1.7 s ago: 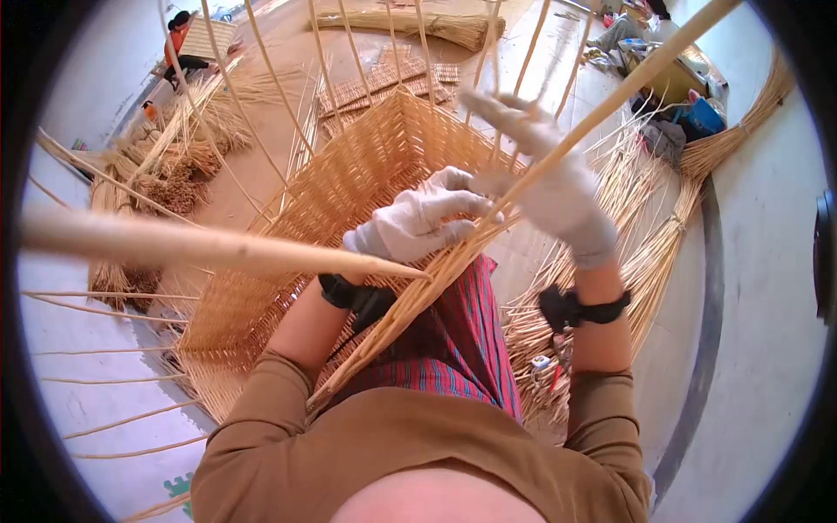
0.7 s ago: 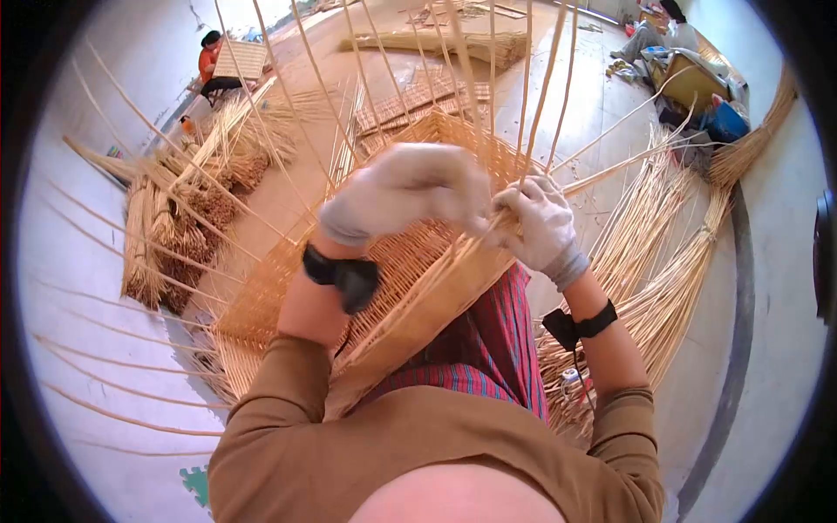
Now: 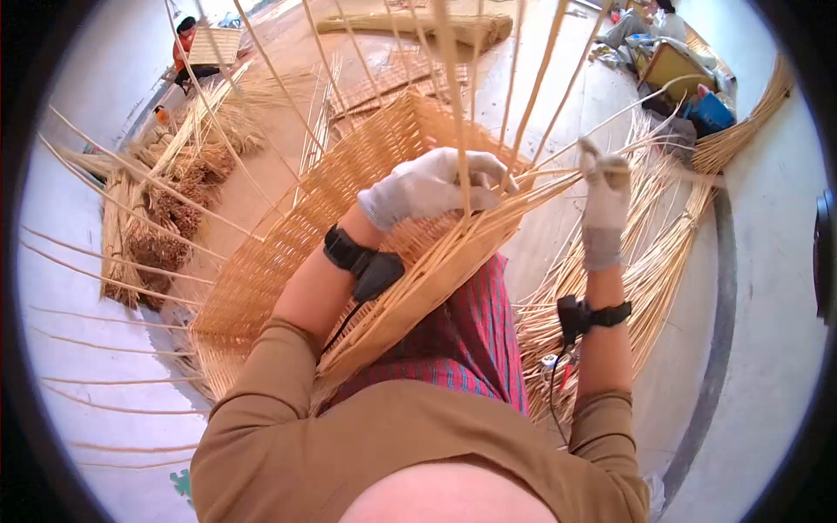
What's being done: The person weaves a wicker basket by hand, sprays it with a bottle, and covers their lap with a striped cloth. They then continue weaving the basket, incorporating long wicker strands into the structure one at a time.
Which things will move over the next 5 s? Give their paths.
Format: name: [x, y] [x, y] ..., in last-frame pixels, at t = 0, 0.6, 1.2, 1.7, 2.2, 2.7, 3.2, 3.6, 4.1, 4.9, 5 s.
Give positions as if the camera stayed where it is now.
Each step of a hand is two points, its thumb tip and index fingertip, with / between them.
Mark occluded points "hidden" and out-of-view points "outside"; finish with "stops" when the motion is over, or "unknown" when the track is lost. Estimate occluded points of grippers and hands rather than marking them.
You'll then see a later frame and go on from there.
rectangular wicker basket: [360, 255] [361, 268] [372, 283] [353, 270] [383, 240] [372, 239] [368, 249] [363, 248] [356, 249] [350, 253] [346, 256]
left hand: [494, 202]/[505, 183] [420, 253]/[437, 239] [446, 278]/[446, 259] [479, 219]/[494, 199] [515, 233]/[515, 232] [503, 208]/[507, 224] [491, 211]/[503, 214] [494, 206]/[511, 199] [497, 211]/[516, 203] [503, 224]/[514, 204] [497, 223]/[510, 205]
right hand: [589, 155]/[590, 152] outside outside [656, 168]/[643, 162] [592, 179]/[603, 190] [544, 233]/[560, 222] [575, 215]/[571, 204] [527, 162]/[547, 129] [431, 280]/[464, 262] [534, 198]/[540, 178] [504, 181]/[536, 150]

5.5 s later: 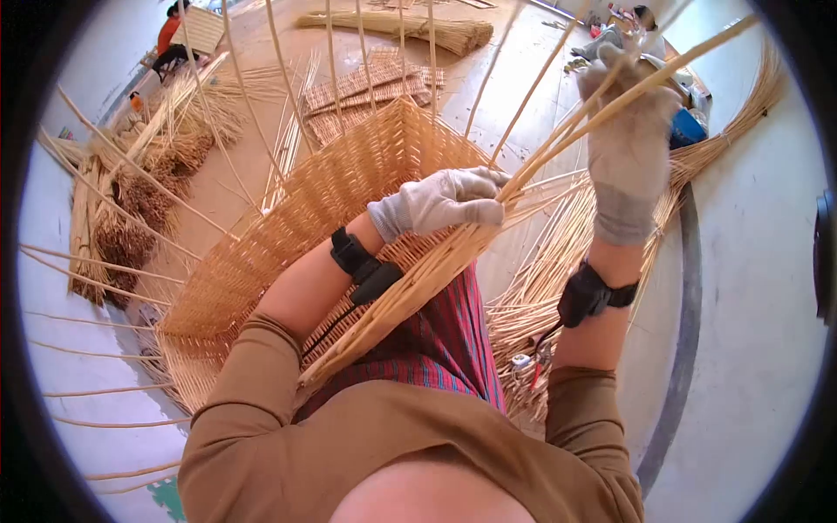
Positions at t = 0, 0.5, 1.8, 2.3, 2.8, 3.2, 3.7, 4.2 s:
rectangular wicker basket: [333, 255] [340, 251] [311, 225] [324, 221] [307, 218] [296, 230] [308, 226] [291, 238]
left hand: [496, 218]/[501, 216] [488, 212]/[504, 198] [389, 267]/[384, 231] [301, 179]/[349, 167] [440, 259]/[450, 236] [428, 274]/[449, 236] [426, 256]/[442, 232] [415, 249]/[436, 237]
right hand: [592, 108]/[590, 83] [523, 165]/[510, 163] [468, 224]/[467, 215] [462, 224]/[458, 220] [474, 225]/[463, 217] [467, 315]/[454, 310] [492, 237]/[496, 248] [498, 272]/[494, 258]

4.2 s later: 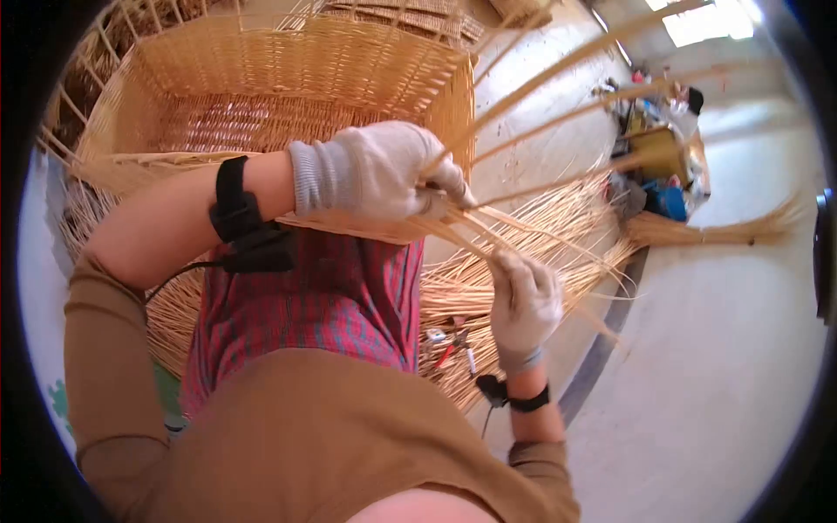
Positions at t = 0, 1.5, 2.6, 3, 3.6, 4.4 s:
rectangular wicker basket: [281, 128] [311, 112] [300, 111] [297, 106] [290, 119] [282, 115]
left hand: [430, 205]/[458, 202] [462, 207]/[457, 188] [445, 194]/[458, 178] [443, 195]/[456, 180] [455, 196]/[462, 182] [453, 205]/[479, 166]
right hand: [497, 266]/[503, 251] [535, 261]/[547, 254] [499, 161]/[484, 177] [509, 133]/[496, 131] [502, 281]/[502, 271] [598, 54]/[596, 32]

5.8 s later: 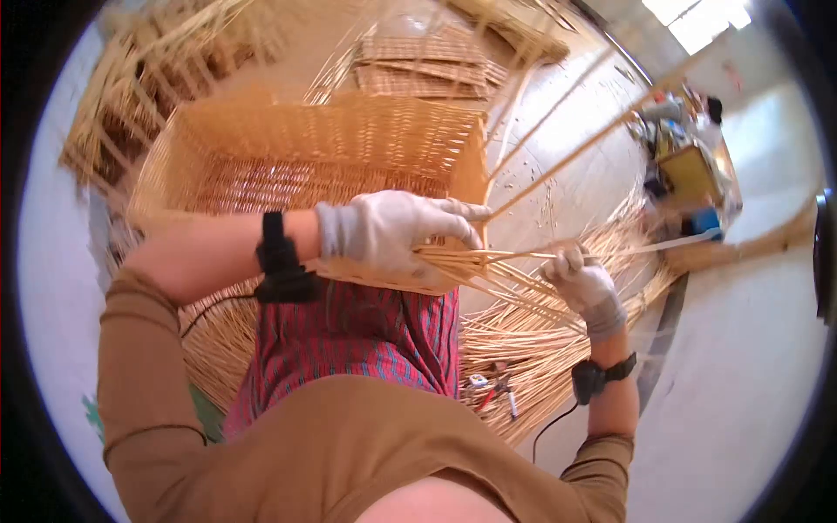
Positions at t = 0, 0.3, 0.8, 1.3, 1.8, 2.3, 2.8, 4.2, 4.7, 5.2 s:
rectangular wicker basket: [314, 183] [374, 177] [399, 199] [389, 226] [396, 202] [400, 198] [418, 199] [402, 214] [387, 213] [393, 206]
left hand: [437, 281]/[464, 251] [434, 280]/[485, 257] [439, 295]/[477, 271] [422, 319]/[459, 314] [416, 315]/[445, 310] [429, 313]/[458, 301] [447, 325]/[455, 308] [469, 330]/[459, 311] [460, 332]/[456, 315] [459, 335]/[480, 293]
right hand: [574, 268]/[577, 266] [564, 257]/[575, 263] [477, 213]/[455, 158] [570, 215]/[525, 162] [556, 257]/[550, 268] [535, 263]/[543, 253] [482, 275]/[507, 250] [534, 330]/[497, 343] [497, 237]/[495, 257] [500, 187]/[501, 119]

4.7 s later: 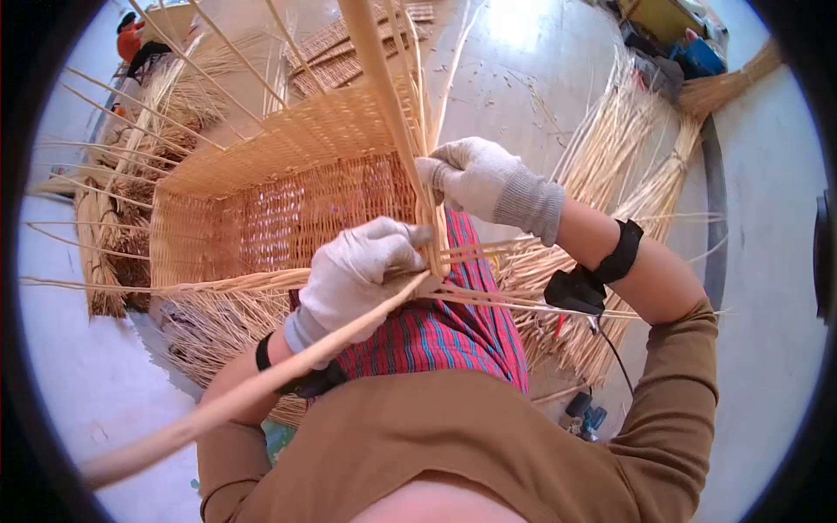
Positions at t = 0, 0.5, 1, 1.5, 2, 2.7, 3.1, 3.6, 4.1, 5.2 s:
rectangular wicker basket: [298, 203] [293, 195] [314, 184] [311, 191] [300, 187] [301, 195] [282, 206] [258, 240] [279, 224] [288, 230]
left hand: [432, 281]/[416, 265] [431, 284]/[431, 230] [437, 291]/[440, 231] [404, 281]/[414, 252] [410, 276]/[418, 251] [425, 277]/[420, 264] [416, 249]/[406, 242] [392, 234]/[388, 229] [411, 241]/[421, 196] [419, 244]/[425, 194]
right hand: [430, 161]/[448, 182] [376, 113]/[314, 56] [420, 201]/[406, 140] [454, 207]/[433, 155] [438, 215]/[454, 169] [416, 277]/[461, 246] [412, 212]/[435, 235] [391, 139]/[386, 135] [442, 107]/[470, 95] [435, 194]/[463, 139]

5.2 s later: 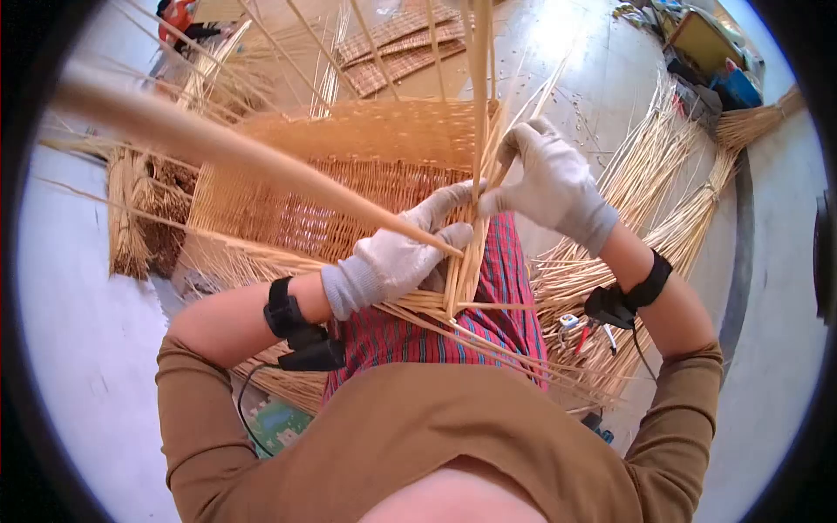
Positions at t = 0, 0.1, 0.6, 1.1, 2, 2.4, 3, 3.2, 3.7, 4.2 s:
rectangular wicker basket: [343, 207] [343, 198] [346, 188] [362, 176] [360, 197] [337, 201] [310, 204] [329, 211] [343, 199] [350, 201]
left hand: [469, 235]/[478, 190] [470, 236]/[479, 199] [494, 221]/[501, 159] [500, 193]/[522, 155] [503, 229]/[512, 191] [493, 233]/[507, 193] [466, 189]/[491, 199] [483, 235]/[496, 234] [488, 198]/[504, 187] [495, 196]/[511, 170]
right hand: [486, 192]/[517, 144] [499, 154]/[515, 130] [480, 107]/[457, 52] [505, 226]/[525, 214] [470, 289]/[481, 252] [520, 219]/[476, 249] [463, 192]/[501, 110] [524, 103]/[494, 78] [539, 98]/[549, 102] [521, 111]/[526, 113]

